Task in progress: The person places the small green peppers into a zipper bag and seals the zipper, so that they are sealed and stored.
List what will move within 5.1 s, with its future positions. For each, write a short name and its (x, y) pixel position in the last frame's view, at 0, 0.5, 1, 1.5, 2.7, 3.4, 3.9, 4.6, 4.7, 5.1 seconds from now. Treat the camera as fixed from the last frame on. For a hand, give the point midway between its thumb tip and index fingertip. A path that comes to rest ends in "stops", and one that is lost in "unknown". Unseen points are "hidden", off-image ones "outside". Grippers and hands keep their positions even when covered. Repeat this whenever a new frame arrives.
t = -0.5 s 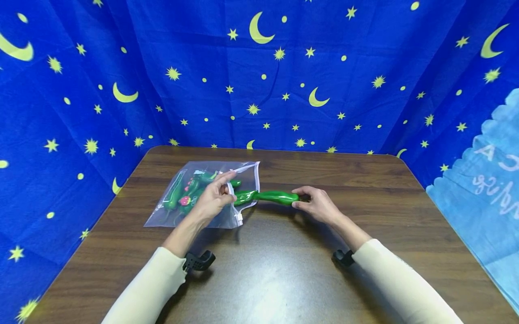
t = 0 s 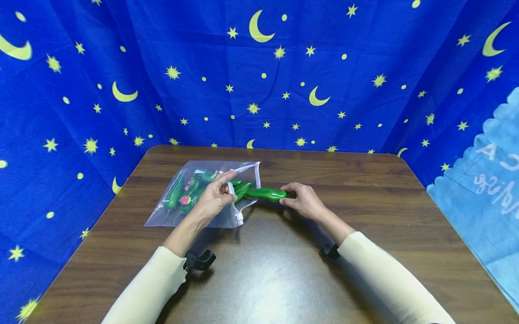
small green pepper: (266, 194) (254, 191) (246, 189) (240, 191) (240, 193) (238, 191) (229, 187) hidden hidden hidden
right hand: (279, 196) (265, 192) (256, 191) (250, 192) (272, 204) (263, 201) (251, 195) (252, 195) (255, 196) (267, 197)

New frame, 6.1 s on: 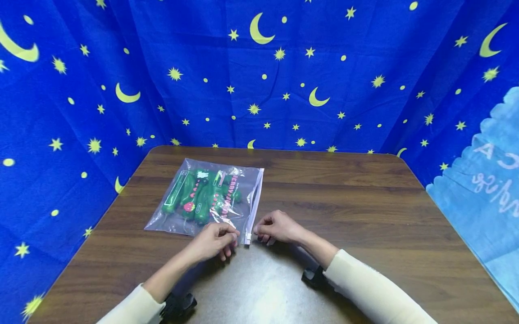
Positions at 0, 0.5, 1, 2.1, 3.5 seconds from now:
left hand: (236, 237) (240, 252) (247, 247) (242, 232) (248, 242)
right hand: (254, 233) (248, 243) (246, 235) (244, 226) (258, 166)

